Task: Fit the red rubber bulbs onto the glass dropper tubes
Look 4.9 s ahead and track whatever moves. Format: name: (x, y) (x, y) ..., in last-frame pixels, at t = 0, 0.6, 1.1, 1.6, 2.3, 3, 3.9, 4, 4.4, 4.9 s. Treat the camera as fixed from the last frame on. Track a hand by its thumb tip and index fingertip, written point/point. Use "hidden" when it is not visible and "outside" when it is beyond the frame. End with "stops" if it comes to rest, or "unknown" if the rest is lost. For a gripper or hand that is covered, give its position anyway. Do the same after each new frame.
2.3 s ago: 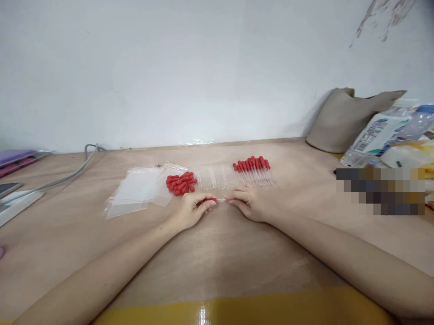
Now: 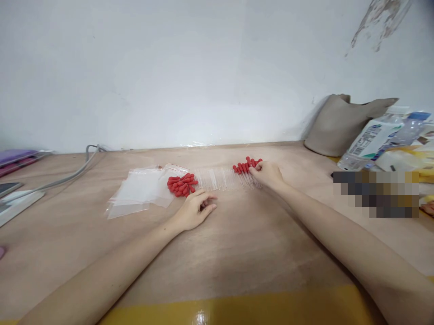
red rubber bulb: hidden hidden hidden hidden (194, 173) (208, 198) (213, 206) (212, 203) (212, 205) (209, 208)
glass dropper tube: hidden hidden (233, 172) (229, 189) (230, 189) (222, 196) (224, 204) (223, 203) (226, 202) (222, 206)
left hand: (214, 205)/(218, 200) (215, 206)/(219, 203) (215, 206)/(218, 204) (206, 192)/(206, 190) (201, 177)/(201, 177) (214, 201)/(209, 196) (216, 207)/(219, 208) (216, 205)/(219, 205) (218, 207)/(219, 207) (218, 209)/(219, 208)
right hand: (253, 170)/(256, 175) (238, 177)/(240, 182) (235, 175)/(237, 178) (238, 193)/(238, 195) (238, 192)/(238, 194) (232, 200)/(227, 197) (230, 203)/(225, 204) (230, 202)/(225, 202) (233, 201)/(230, 203) (228, 205)/(227, 209)

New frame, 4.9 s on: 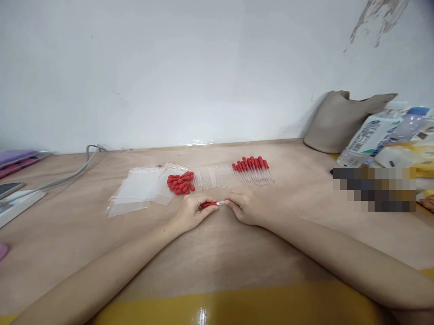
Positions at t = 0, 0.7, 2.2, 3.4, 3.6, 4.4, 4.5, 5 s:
red rubber bulb: hidden hidden hidden (190, 178) (208, 189) (213, 194) (214, 194) (215, 198)
glass dropper tube: hidden hidden (232, 177) (234, 183) (235, 184) (228, 192) (228, 193) (227, 198)
left hand: (217, 206)/(218, 205) (214, 202)/(221, 199) (215, 203)/(220, 202) (193, 187)/(192, 190) (204, 195)/(206, 192) (215, 197)/(218, 196) (215, 196)/(218, 196) (219, 199)/(220, 201)
right hand: (227, 202)/(226, 206) (226, 203)/(228, 211) (235, 175)/(236, 173) (242, 190)/(242, 192) (243, 188)/(242, 190) (238, 197)/(234, 197) (237, 197)/(235, 197) (235, 200)/(232, 202)

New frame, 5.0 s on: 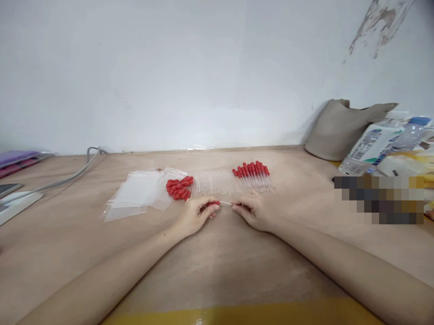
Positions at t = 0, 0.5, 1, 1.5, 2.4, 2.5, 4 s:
red rubber bulb: (214, 204) (215, 209) (213, 209) (213, 209) (259, 165) (258, 165) hidden
glass dropper tube: (227, 204) (227, 208) (226, 208) (225, 209) (263, 177) (262, 178) hidden
left hand: (218, 206)/(220, 207) (219, 211)/(223, 212) (221, 212)/(221, 212) (220, 212)/(223, 211) (216, 209)/(220, 206) (216, 208)/(220, 207) (192, 182)/(184, 179)
right hand: (235, 207)/(232, 209) (235, 208)/(232, 210) (233, 209)/(230, 211) (228, 208)/(229, 214) (251, 173)/(258, 181) (250, 173)/(257, 180) (239, 195)/(235, 191)

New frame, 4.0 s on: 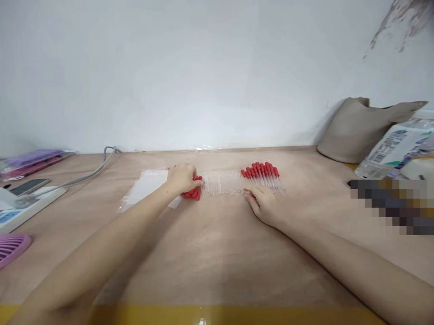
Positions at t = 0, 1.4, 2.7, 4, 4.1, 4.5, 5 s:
red rubber bulb: (196, 178) (220, 200) (221, 208) (219, 209) (225, 200) (264, 161) hidden
glass dropper tube: (239, 190) (233, 199) (233, 207) (232, 210) (237, 202) (272, 173) hidden
left hand: (201, 181)/(193, 179) (219, 203)/(216, 201) (226, 211)/(227, 210) (225, 211)/(227, 203) (224, 209)/(224, 195) (223, 209)/(225, 206) (223, 209)/(225, 208)
right hand: (248, 196)/(243, 192) (244, 204)/(240, 203) (241, 207)/(240, 210) (235, 208)/(238, 214) (240, 203)/(243, 209) (267, 170)/(270, 176) (247, 177)/(252, 185)

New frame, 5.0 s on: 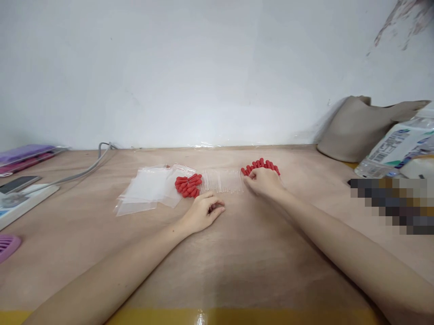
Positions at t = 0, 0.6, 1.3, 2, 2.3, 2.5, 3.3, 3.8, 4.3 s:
red rubber bulb: hidden hidden hidden (192, 170) (192, 161) (203, 175) (216, 197) (219, 205) (216, 203)
glass dropper tube: hidden (237, 182) (232, 190) (230, 195) (230, 196) (230, 196) (229, 198) stops
left hand: (223, 208)/(226, 207) (223, 208)/(226, 208) (209, 187)/(212, 180) (193, 178)/(197, 175) (195, 161)/(192, 158) (205, 175)/(205, 166) (222, 201)/(222, 197) (223, 207)/(225, 207) (222, 206)/(223, 201)
right hand: (248, 176)/(252, 183) (239, 178)/(241, 178) (240, 197)/(234, 194) (239, 200)/(233, 199) (240, 201)/(234, 200) (240, 200)/(235, 200) (238, 204)/(235, 203) (237, 204)/(232, 204) (240, 201)/(237, 203)

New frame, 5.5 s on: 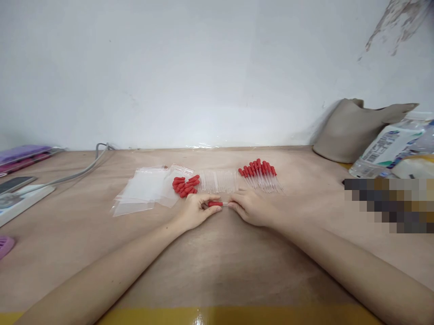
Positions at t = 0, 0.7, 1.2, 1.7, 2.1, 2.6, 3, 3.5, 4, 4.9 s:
red rubber bulb: (215, 204) (264, 159) (265, 168) hidden hidden hidden hidden hidden hidden hidden
glass dropper tube: (227, 204) (271, 173) (271, 180) hidden hidden hidden hidden hidden hidden hidden
red rubber bulb: hidden hidden hidden hidden hidden hidden (194, 178) (193, 167) (218, 197) (218, 204)
glass dropper tube: hidden hidden hidden hidden (237, 178) (233, 175) (230, 187) (230, 189) (232, 193) (230, 205)
left hand: (221, 208)/(222, 198) (220, 207)/(220, 201) (220, 207)/(221, 202) (220, 207)/(222, 202) (220, 207)/(222, 203) (216, 198)/(216, 197) (194, 173)/(198, 175) (194, 165)/(200, 165) (221, 202)/(212, 202) (222, 207)/(224, 209)
right hand: (230, 204)/(233, 209) (267, 167)/(269, 172) (262, 171)/(261, 172) (251, 174)/(250, 175) (238, 178)/(240, 178) (238, 179)/(241, 179) (240, 196)/(233, 188) (241, 197)/(234, 194) (242, 196)/(239, 197) (238, 205)/(236, 209)

